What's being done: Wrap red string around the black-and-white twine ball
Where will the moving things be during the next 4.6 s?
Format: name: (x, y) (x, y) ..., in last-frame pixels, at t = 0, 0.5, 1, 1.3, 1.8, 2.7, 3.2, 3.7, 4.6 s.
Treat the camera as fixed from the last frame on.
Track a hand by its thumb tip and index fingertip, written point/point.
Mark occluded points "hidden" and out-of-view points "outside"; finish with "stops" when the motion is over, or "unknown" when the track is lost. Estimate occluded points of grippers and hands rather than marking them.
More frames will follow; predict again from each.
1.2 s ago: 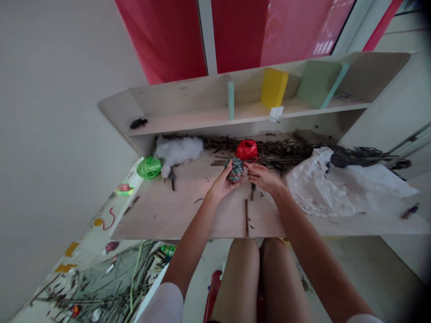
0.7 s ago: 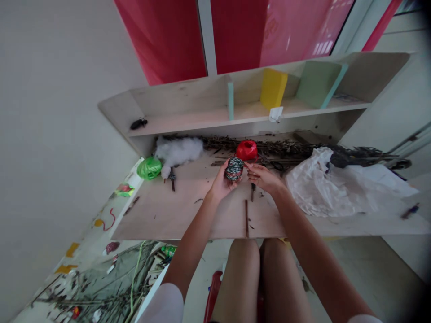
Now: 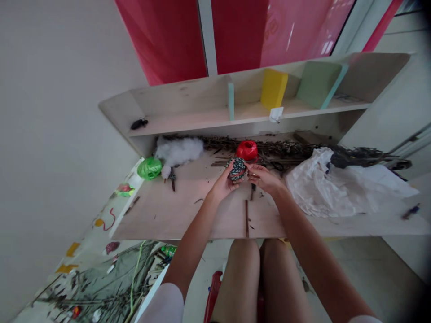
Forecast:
left hand: (232, 164)/(238, 163) (227, 161)/(239, 165) (225, 161)/(242, 168) (224, 161)/(241, 167) (232, 162)/(236, 163) (238, 166)/(241, 164) (244, 171)/(243, 167) (242, 168)/(241, 166) (234, 163)/(238, 161)

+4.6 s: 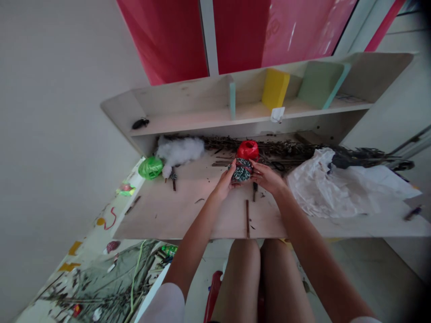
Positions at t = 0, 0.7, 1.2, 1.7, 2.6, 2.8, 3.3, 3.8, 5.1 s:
left hand: (235, 163)/(239, 161) (226, 160)/(235, 160) (227, 160)/(241, 165) (231, 163)/(235, 169) (231, 163)/(234, 161) (230, 162)/(233, 159) (229, 161)/(232, 157) (228, 162)/(231, 159) (224, 160)/(238, 162)
right hand: (252, 164)/(248, 162) (251, 165)/(249, 167) (250, 164)/(249, 171) (251, 163)/(252, 170) (254, 160)/(252, 163) (253, 162)/(251, 162) (252, 165)/(250, 163) (254, 163)/(255, 162) (249, 166)/(249, 164)

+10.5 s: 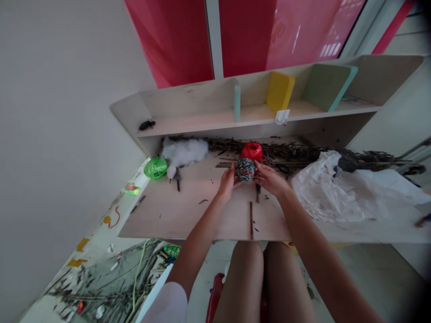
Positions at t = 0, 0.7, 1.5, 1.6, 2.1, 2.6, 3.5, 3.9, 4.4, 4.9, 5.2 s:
black-and-white twine ball: (245, 170) (243, 170) (242, 171) (244, 172) (240, 170) stops
left hand: (234, 163)/(239, 169) (243, 167)/(244, 165) (240, 166)/(243, 163) (238, 166)/(242, 162) (235, 163)/(236, 160) (228, 161)/(232, 160) (225, 162)/(239, 162) (235, 164)/(236, 160) (234, 164)/(234, 159) (234, 164)/(235, 159) (240, 169)/(241, 163)

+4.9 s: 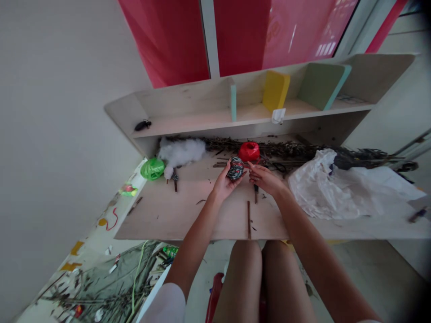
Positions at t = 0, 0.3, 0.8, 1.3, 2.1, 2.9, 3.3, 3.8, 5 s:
left hand: (230, 163)/(232, 159) (237, 169)/(238, 163) (226, 162)/(237, 163) (225, 162)/(235, 162) (223, 161)/(235, 162) (219, 161)/(241, 168) (223, 163)/(240, 168) (222, 160)/(240, 170) (224, 161)/(246, 169)

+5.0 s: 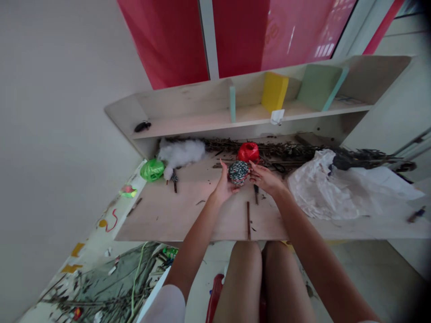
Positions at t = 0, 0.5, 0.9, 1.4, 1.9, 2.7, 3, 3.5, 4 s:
left hand: (224, 162)/(245, 170) (227, 162)/(244, 168) (238, 169)/(240, 164) (232, 165)/(241, 166) (228, 163)/(243, 169) (228, 164)/(243, 168) (228, 163)/(243, 170) (229, 162)/(233, 170) (243, 169)/(243, 167)

